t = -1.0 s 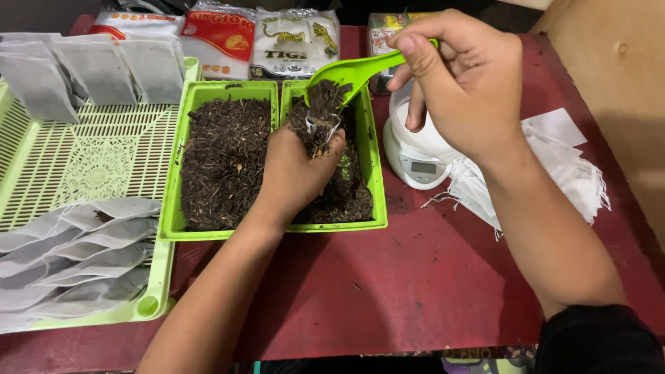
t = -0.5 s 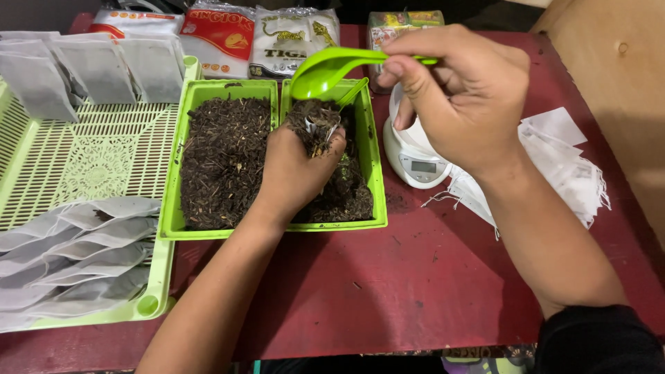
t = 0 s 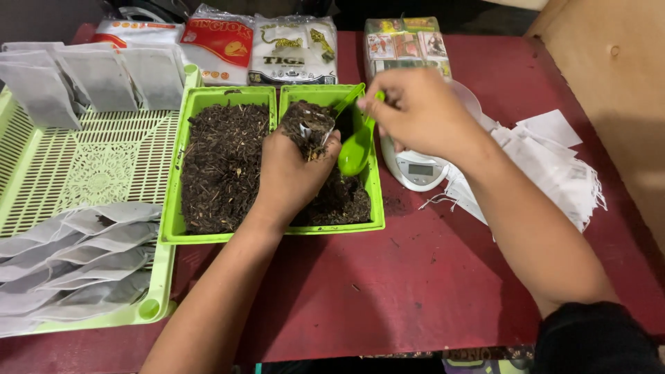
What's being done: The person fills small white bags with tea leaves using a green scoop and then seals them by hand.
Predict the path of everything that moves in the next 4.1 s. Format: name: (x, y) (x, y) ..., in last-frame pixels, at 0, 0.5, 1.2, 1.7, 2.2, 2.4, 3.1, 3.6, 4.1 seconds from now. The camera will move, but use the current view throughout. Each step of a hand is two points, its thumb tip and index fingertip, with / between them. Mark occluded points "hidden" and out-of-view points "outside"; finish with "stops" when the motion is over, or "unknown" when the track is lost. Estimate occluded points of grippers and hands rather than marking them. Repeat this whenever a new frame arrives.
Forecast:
green plastic scoop: (364, 135) (352, 161) stops
small white drawstring tea bag: (315, 132) (316, 124) (327, 122) (344, 97) (344, 100) (344, 102) (344, 111) (320, 140) (308, 127)
left hand: (335, 135)/(326, 134) (337, 144)/(331, 131) (353, 148)/(330, 119) (349, 130)/(333, 134) (324, 171)/(302, 141) (342, 160)/(304, 130) (295, 155)/(312, 119) (294, 157)/(288, 113) (289, 158)/(296, 128)
right hand: (361, 105)/(366, 116) (334, 149)/(340, 139) (356, 104)/(361, 107) (374, 66)/(378, 76) (371, 74)/(373, 81) (369, 75)/(371, 84) (368, 84)/(372, 89) (330, 118)/(332, 122) (318, 140)/(320, 135)

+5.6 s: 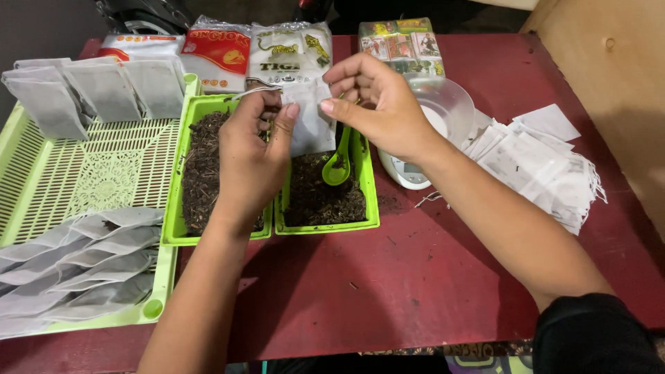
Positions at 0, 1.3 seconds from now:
small white drawstring tea bag: (309, 117) (324, 123)
left hand: (293, 108)/(287, 110) (319, 121)/(306, 109)
right hand: (322, 106)/(327, 81) (316, 116)/(318, 114)

